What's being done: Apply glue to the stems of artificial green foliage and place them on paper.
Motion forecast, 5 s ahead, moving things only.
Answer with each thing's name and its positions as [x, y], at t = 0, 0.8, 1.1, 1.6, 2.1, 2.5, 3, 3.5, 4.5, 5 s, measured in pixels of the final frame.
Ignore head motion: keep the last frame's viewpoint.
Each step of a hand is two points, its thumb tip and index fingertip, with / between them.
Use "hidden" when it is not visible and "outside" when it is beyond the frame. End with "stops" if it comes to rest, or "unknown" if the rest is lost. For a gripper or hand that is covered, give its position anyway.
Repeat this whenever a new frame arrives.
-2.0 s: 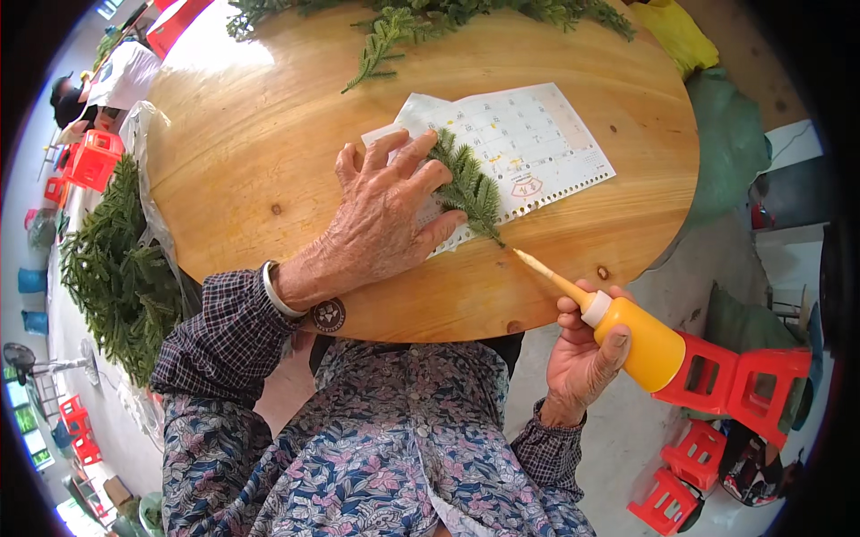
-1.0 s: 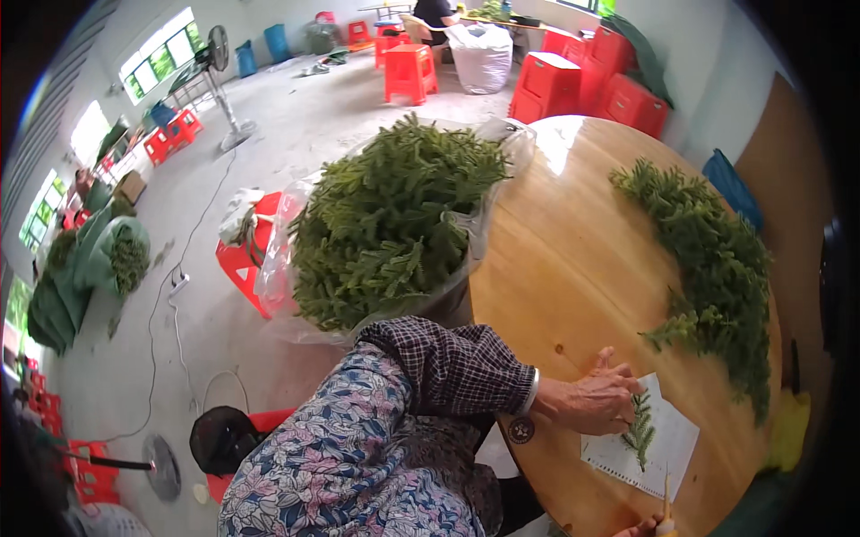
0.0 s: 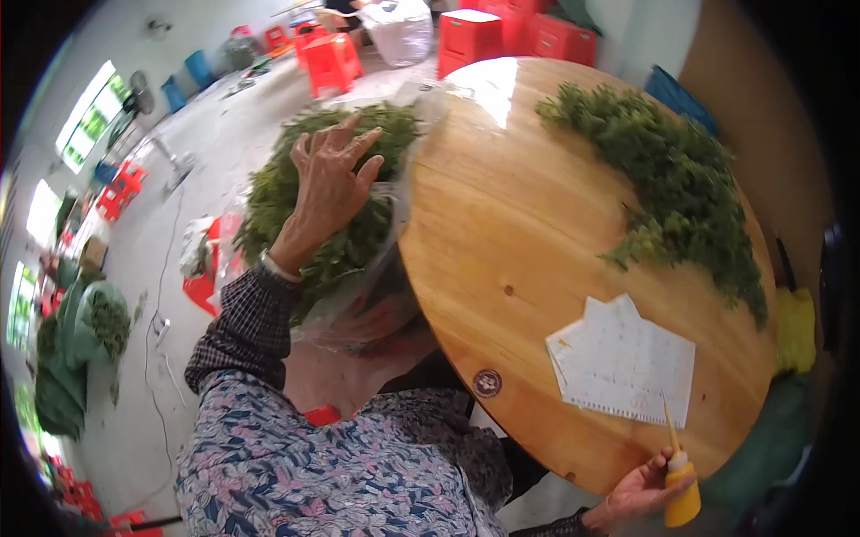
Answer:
yellow glue squeeze bottle: [681, 490] [653, 515] [661, 508] [668, 515] [677, 524] [667, 498] [659, 498] [657, 502] [675, 500] [678, 503]
green artificial fir sprig: [637, 244] [620, 259] [580, 357] [591, 376] [601, 381] [605, 391] [606, 402] [607, 407] [625, 403] [632, 405]
left hand: [372, 162]/[375, 141] [595, 269]/[610, 245] [572, 362]/[580, 347] [566, 370]/[593, 346] [550, 406]/[590, 380] [554, 418]/[596, 389] [556, 430]/[599, 400] [558, 436]/[600, 406] [571, 434]/[615, 402] [578, 435]/[621, 403]
right hand: [689, 479]/[685, 458] [665, 501]/[668, 480] [672, 492]/[674, 470] unknown

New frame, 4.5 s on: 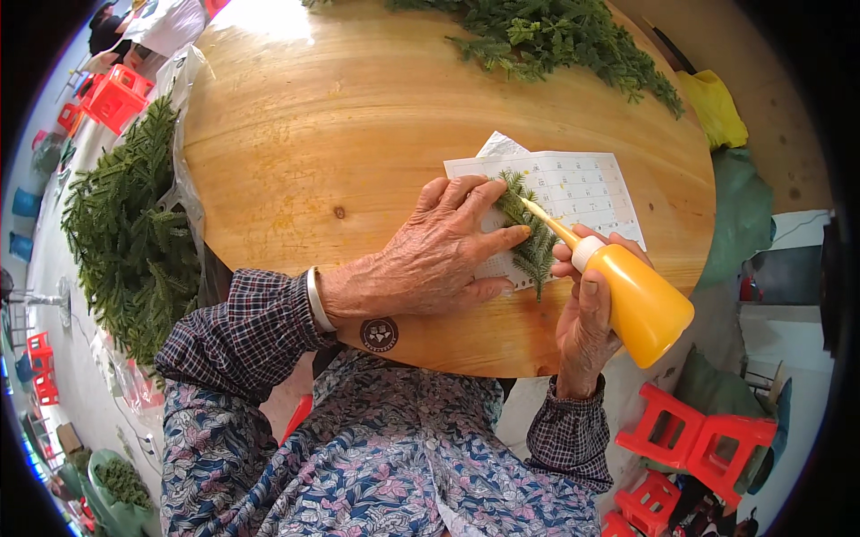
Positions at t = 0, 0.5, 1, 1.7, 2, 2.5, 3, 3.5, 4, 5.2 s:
yellow glue squeeze bottle: [637, 302] [642, 304] [627, 315] [622, 304] [625, 299] [630, 300] [632, 308] [630, 318] [627, 324] hidden
green artificial fir sprig: [528, 230] [537, 228] [524, 233] [534, 228] [538, 224] [540, 222] [542, 221] [543, 224] [543, 223] [537, 209]
left hand: [493, 283]/[518, 233] [501, 280]/[525, 232] [490, 283]/[514, 236] [507, 270]/[528, 228] [514, 265]/[527, 217] unknown
right hand: [589, 272]/[621, 234] [596, 275]/[622, 239] [588, 289]/[610, 250] [589, 282]/[609, 255] [592, 276]/[611, 250] [594, 277]/[618, 254] [595, 286]/[622, 261] [593, 294]/[619, 267] [590, 299]/[618, 272] unknown

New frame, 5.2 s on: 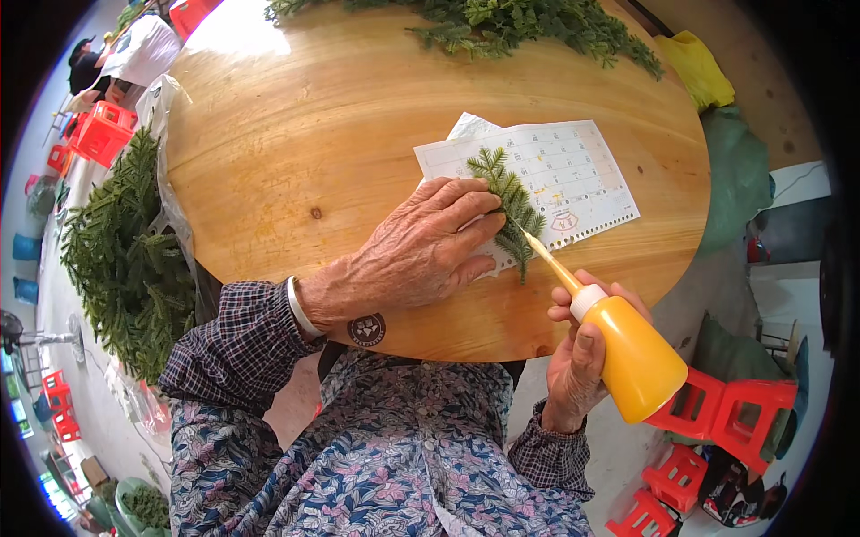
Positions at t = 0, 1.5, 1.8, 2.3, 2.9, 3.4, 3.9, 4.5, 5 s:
yellow glue squeeze bottle: hidden [605, 413] [603, 412] [622, 453] [612, 409] [607, 411] [607, 415] [608, 421] [605, 429]
green artificial fir sprig: [511, 207] [487, 227] [484, 225] [536, 274] [528, 241] [521, 236] [521, 234] [517, 232] [513, 230]
left hand: [483, 264]/[498, 223] [469, 296]/[479, 246] [468, 313]/[483, 272] [514, 345]/[525, 313] [512, 306]/[520, 276] [503, 299]/[512, 270] [502, 296]/[510, 267] unknown

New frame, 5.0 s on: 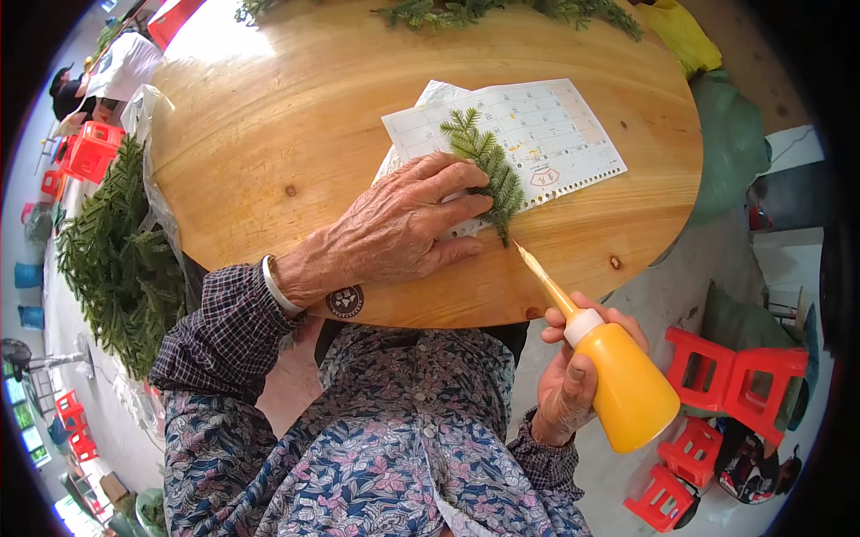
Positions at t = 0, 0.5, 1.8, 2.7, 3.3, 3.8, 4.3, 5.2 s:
yellow glue squeeze bottle: [623, 383] hidden [651, 224] [689, 190] [677, 194] [675, 199] [677, 204] [694, 193]
green artificial fir sprig: [488, 170] hidden [419, 84] hidden hidden hidden hidden hidden
green artificial fir sprig: hidden hidden hidden hidden outside outside [515, 90] [524, 111]

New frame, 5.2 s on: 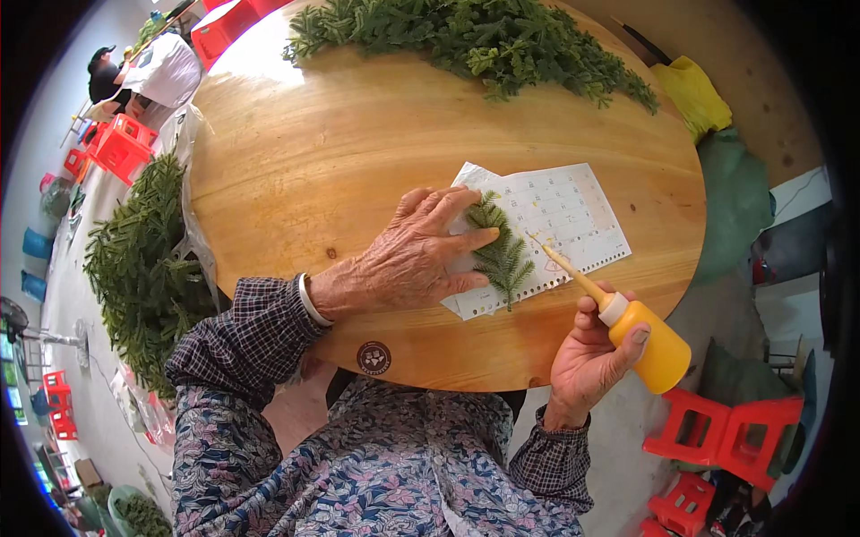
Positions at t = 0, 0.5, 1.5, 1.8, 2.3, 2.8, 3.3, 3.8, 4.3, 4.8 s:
yellow glue squeeze bottle: [646, 344] [628, 306] [627, 309] [629, 313] [625, 318] [624, 326] [626, 334] [626, 340] [626, 347] [629, 358]
right hand: [642, 329]/[630, 292] [583, 277]/[604, 245] [576, 281]/[600, 249] [578, 285]/[601, 252] [570, 289]/[596, 256] [568, 299]/[599, 265] [569, 305]/[601, 272] unknown

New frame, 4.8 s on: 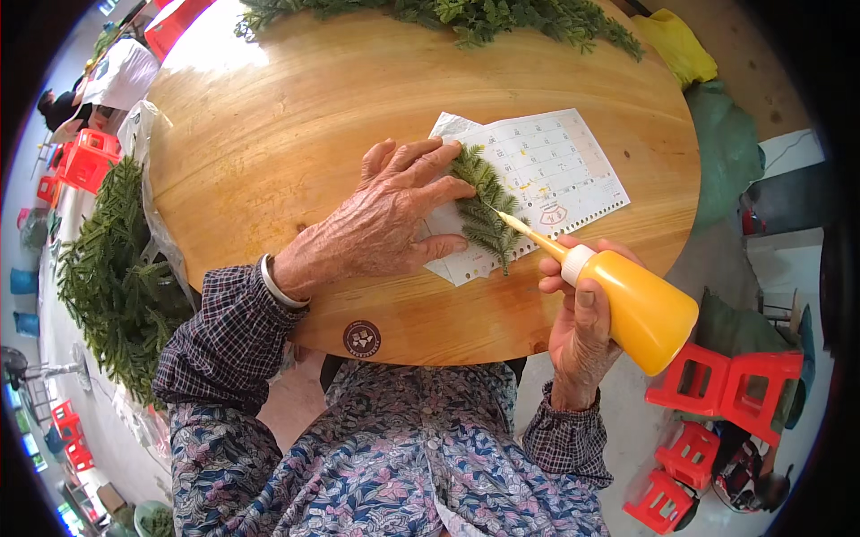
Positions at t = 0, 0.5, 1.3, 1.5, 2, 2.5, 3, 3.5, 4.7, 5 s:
yellow glue squeeze bottle: [634, 309] [637, 320] [637, 329] [636, 335] [638, 347] [643, 361] [641, 362] [635, 376] [624, 401] hidden
right hand: [574, 281]/[603, 241] [585, 295]/[608, 248] [576, 301]/[611, 259] [574, 306]/[611, 263] [588, 318]/[613, 270] [592, 333]/[617, 282] [595, 334]/[617, 285] [592, 348]/[617, 298] [582, 377]/[611, 326] unknown

